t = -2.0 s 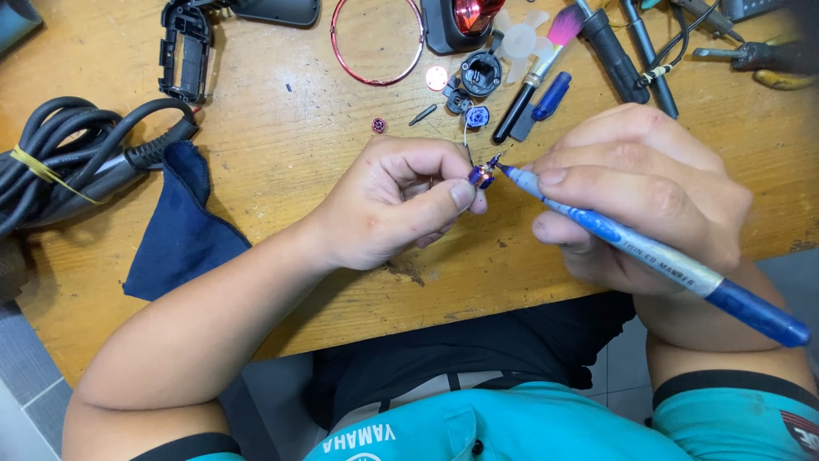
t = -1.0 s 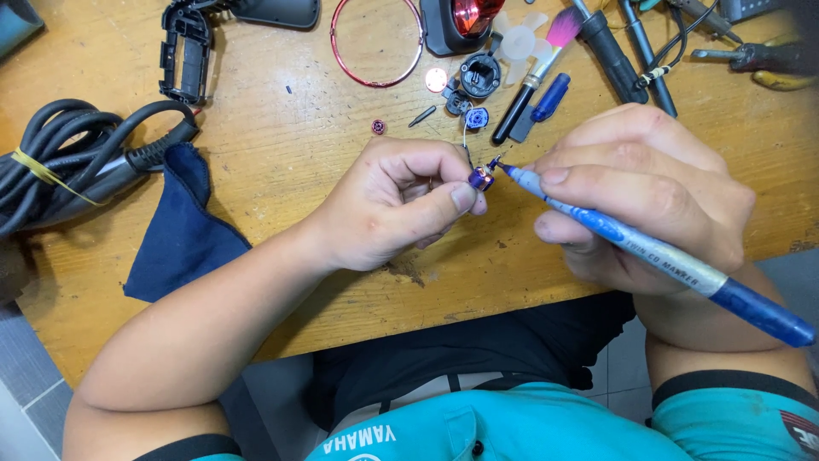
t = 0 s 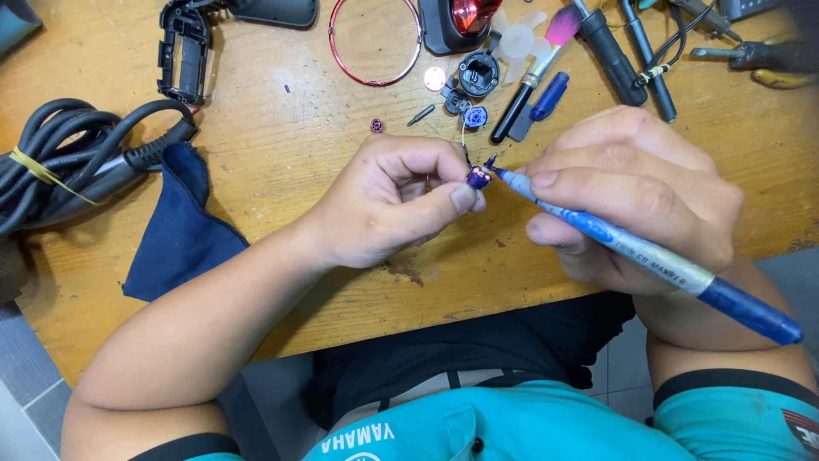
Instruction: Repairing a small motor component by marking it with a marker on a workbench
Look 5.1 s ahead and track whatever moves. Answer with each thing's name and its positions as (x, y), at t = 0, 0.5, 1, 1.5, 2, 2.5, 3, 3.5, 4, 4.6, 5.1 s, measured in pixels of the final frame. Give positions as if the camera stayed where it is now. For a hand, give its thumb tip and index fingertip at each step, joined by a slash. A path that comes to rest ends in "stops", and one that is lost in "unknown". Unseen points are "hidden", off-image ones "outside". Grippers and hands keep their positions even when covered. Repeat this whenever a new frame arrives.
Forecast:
blue and silver CD marker: (648, 254) (654, 250) (661, 252) (658, 251) (647, 250) (663, 251) (650, 253) (654, 256) (653, 256) (666, 256) (660, 252)
left hand: (473, 194)/(476, 207) (474, 195)/(474, 208) (476, 198)/(468, 210) (479, 196)/(457, 210) (479, 199)/(455, 212) (480, 201)/(457, 212) (482, 206)/(457, 214) (486, 209)/(458, 215) (485, 208)/(458, 213) (485, 205)/(462, 213) (487, 207)/(469, 214)

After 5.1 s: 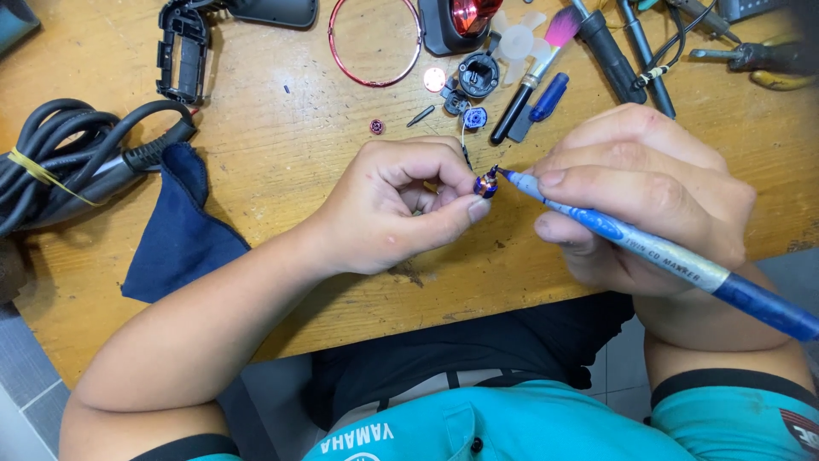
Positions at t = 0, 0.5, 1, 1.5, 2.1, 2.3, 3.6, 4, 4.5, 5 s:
left hand: (486, 208)/(469, 215) (488, 208)/(481, 215) (492, 209)/(496, 208) (489, 205)/(494, 205) (487, 201)/(489, 209) (487, 202)/(490, 208) (480, 199)/(493, 202) stops
right hand: (537, 229)/(540, 183) (544, 230)/(550, 188) (549, 233)/(557, 188) (543, 229)/(548, 186) (546, 223)/(553, 179) (543, 227)/(548, 185) stops

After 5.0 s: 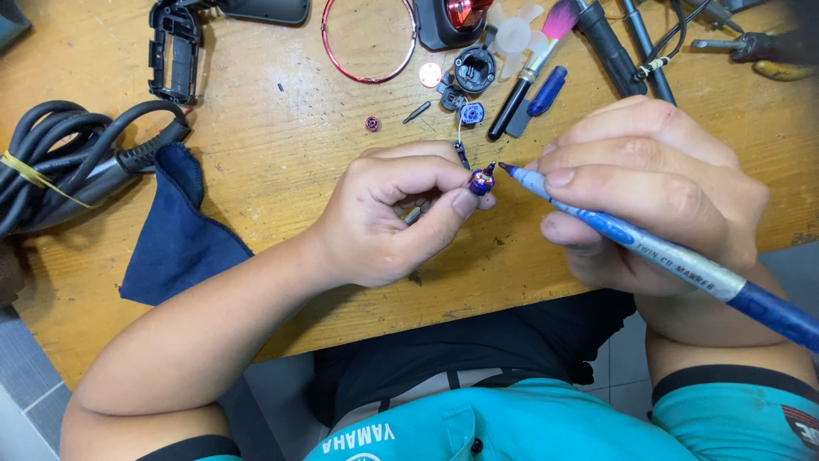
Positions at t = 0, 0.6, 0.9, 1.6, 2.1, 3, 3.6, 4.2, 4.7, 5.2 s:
blue and silver CD marker: (668, 257) (659, 257) (650, 256) (650, 255) (657, 262) (646, 253) (637, 252) (633, 246) (621, 239) (640, 231)
small blue and copper motor rotor: (481, 182) (479, 176) (479, 173) (479, 172) (479, 172) (477, 172) (475, 170) (472, 172) (467, 166) (468, 160)
left hand: (474, 198)/(492, 200) (474, 193)/(480, 201) (473, 193)/(466, 206) (474, 192)/(463, 207) (476, 193)/(466, 204) (479, 192)/(464, 203) (479, 188)/(459, 200) (476, 185)/(453, 199) (471, 178)/(446, 189) (472, 173)/(454, 185)
right hand: (545, 226)/(549, 184) (540, 227)/(541, 185) (537, 230)/(542, 187) (536, 225)/(541, 183) (540, 228)/(545, 184) (534, 223)/(536, 181) (528, 223)/(531, 182) (529, 219)/(531, 180) (513, 214)/(521, 171) (521, 209)/(530, 165)

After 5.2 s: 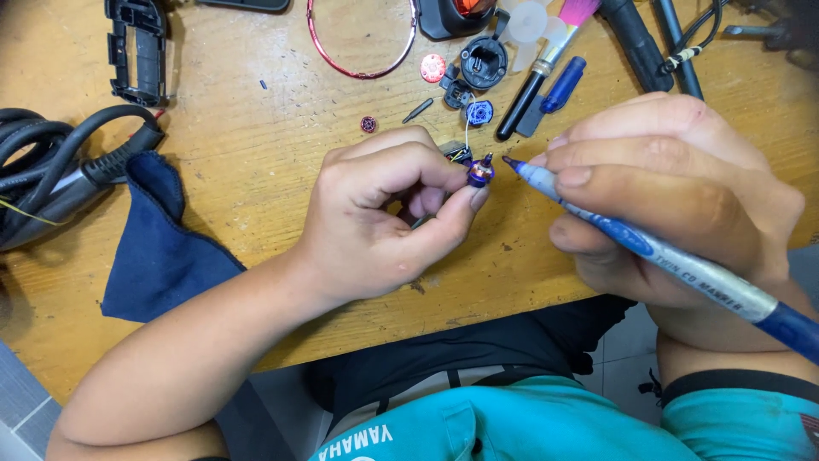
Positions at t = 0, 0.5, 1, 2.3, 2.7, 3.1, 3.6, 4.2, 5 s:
blue and silver CD marker: (687, 270) (681, 284) (681, 288) (677, 287) (674, 286) (688, 287) (677, 283) (684, 292) (686, 289)
small blue and copper motor rotor: (480, 172) (481, 179) (486, 184) (485, 181) (483, 181) (485, 181) (486, 182) (489, 187) (483, 178)
left hand: (485, 187)/(464, 201) (483, 195)/(475, 199) (486, 204)/(474, 213) (488, 193)/(463, 212) (487, 194)/(460, 213) (489, 194)/(461, 212) (490, 196)/(469, 212) (491, 197)/(466, 215) (485, 188)/(458, 206)
right hand: (544, 235)/(555, 185) (549, 245)/(558, 195) (551, 259)/(556, 200) (542, 248)/(551, 199) (542, 247)/(552, 198) (551, 243)/(559, 195) (540, 249)/(549, 193) (551, 248)/(560, 196) (552, 241)/(559, 194)

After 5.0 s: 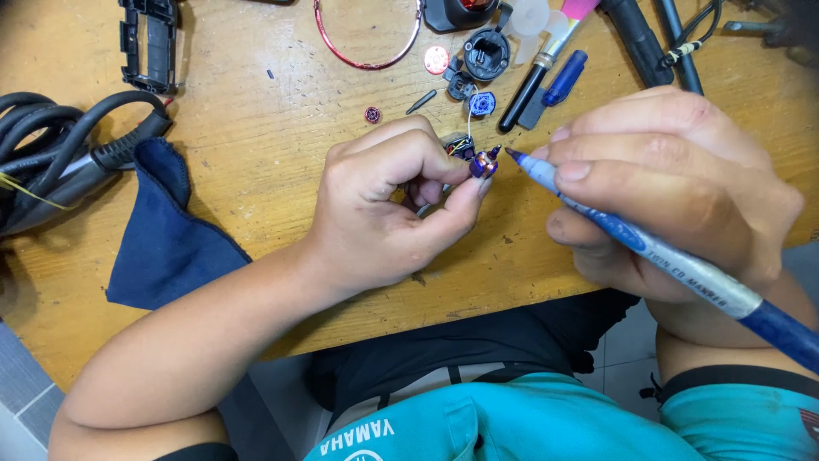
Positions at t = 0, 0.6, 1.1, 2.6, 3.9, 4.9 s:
blue and silver CD marker: (682, 266) (663, 265) (662, 264) (651, 265) (688, 279) (696, 289)
small blue and copper motor rotor: (484, 164) (484, 165) (484, 162) (482, 161) (489, 186) (491, 186)
left hand: (486, 174)/(459, 191) (485, 174)/(461, 190) (484, 172)/(457, 189) (482, 171)/(453, 189) (484, 186)/(474, 174) (484, 185)/(472, 173)
right hand: (551, 222)/(559, 176) (543, 226)/(551, 181) (541, 227)/(549, 183) (537, 222)/(547, 178) (583, 266)/(576, 217) (581, 265)/(573, 216)

